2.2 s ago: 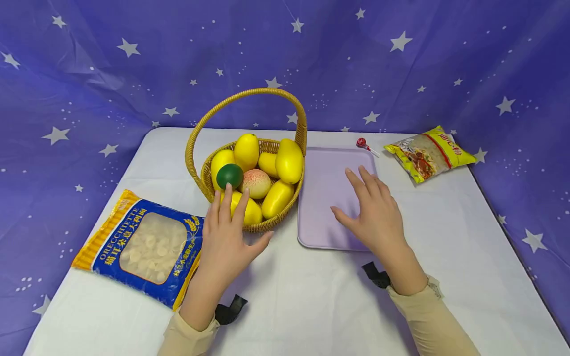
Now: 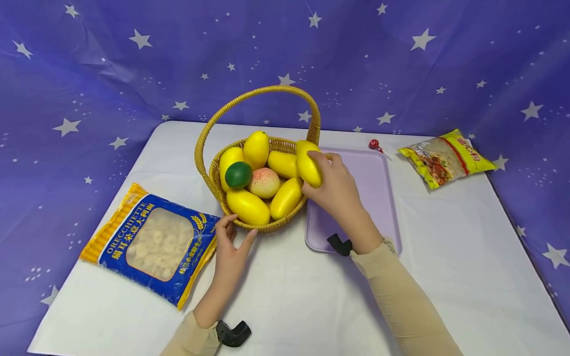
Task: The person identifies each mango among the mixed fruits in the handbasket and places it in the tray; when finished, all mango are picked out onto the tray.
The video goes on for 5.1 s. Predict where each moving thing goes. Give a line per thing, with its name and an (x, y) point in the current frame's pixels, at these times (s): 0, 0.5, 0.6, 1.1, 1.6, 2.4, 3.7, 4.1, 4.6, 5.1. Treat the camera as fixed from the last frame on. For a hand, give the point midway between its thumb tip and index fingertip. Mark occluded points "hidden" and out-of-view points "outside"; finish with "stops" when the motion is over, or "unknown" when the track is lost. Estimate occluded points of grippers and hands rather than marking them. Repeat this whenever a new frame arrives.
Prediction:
yellow mango: (309, 163) (339, 162) (334, 164) (326, 162) stops
right hand: (307, 168) (335, 167) (330, 168) (318, 166) (315, 163) (318, 159) (253, 138) stops

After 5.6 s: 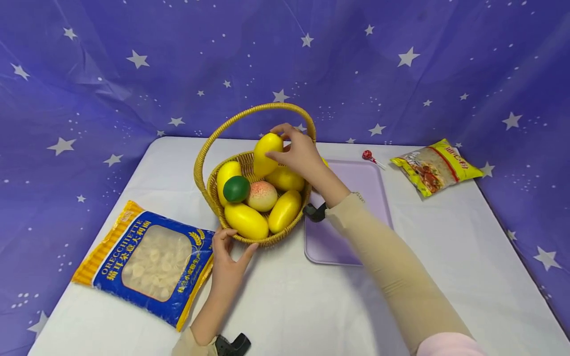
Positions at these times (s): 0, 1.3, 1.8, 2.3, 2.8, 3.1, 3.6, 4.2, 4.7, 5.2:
yellow mango: (267, 154) (352, 172) (345, 169) (344, 172) stops
right hand: (267, 142) (355, 156) (347, 151) (344, 155) (348, 151) (338, 151) (305, 161) (278, 169) (276, 175) (276, 175)

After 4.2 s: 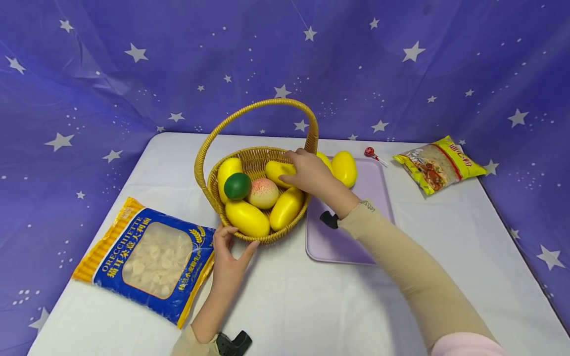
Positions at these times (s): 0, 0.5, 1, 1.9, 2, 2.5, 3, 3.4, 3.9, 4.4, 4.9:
yellow mango: (281, 174) (281, 173) (281, 172) (283, 161) (291, 159) (356, 151) (373, 166) (371, 172) stops
right hand: (279, 167) (277, 172) (277, 172) (284, 162) (291, 161) (355, 152) (376, 160) (373, 165) stops

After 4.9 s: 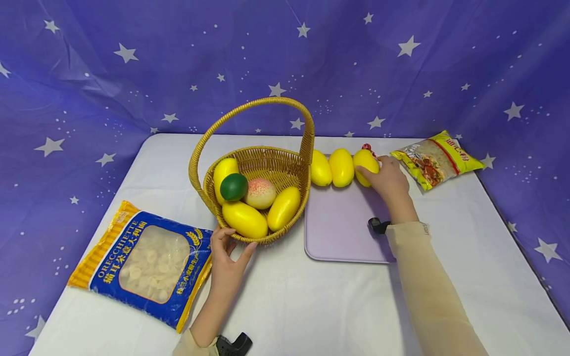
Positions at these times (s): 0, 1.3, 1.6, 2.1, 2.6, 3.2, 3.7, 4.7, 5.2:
yellow mango: (284, 208) (284, 208) (284, 208) (280, 211) (279, 211) (282, 203) (303, 192) (320, 216) (318, 214)
right hand: (369, 161) (298, 183) (280, 191) (272, 199) (268, 203) (270, 197) (293, 186) (312, 211) (312, 207)

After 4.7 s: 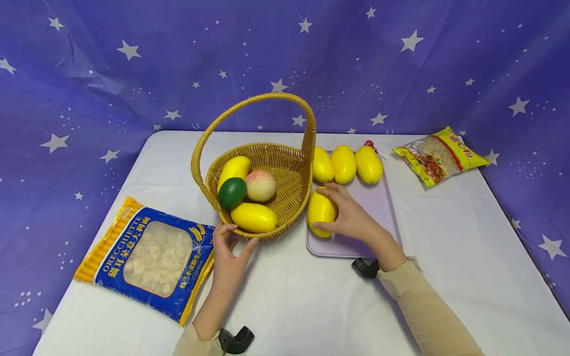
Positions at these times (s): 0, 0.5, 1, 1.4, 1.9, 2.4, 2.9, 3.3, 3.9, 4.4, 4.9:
yellow mango: (254, 218) (254, 218) (254, 218) (254, 218) (254, 218) (254, 218) (251, 218) (250, 217) (251, 217) (248, 206) (250, 196)
right hand: (314, 208) (313, 204) (313, 204) (315, 202) (295, 198) (260, 208) (251, 215) (250, 216) (251, 216) (251, 207) (256, 195)

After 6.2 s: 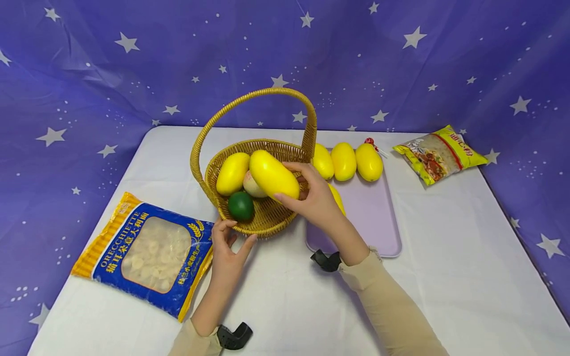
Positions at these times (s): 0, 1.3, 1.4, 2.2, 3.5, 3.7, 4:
yellow mango: (273, 176) (357, 191) (357, 195) (353, 205) stops
right hand: (278, 180) (362, 191) (361, 194) (353, 203) stops

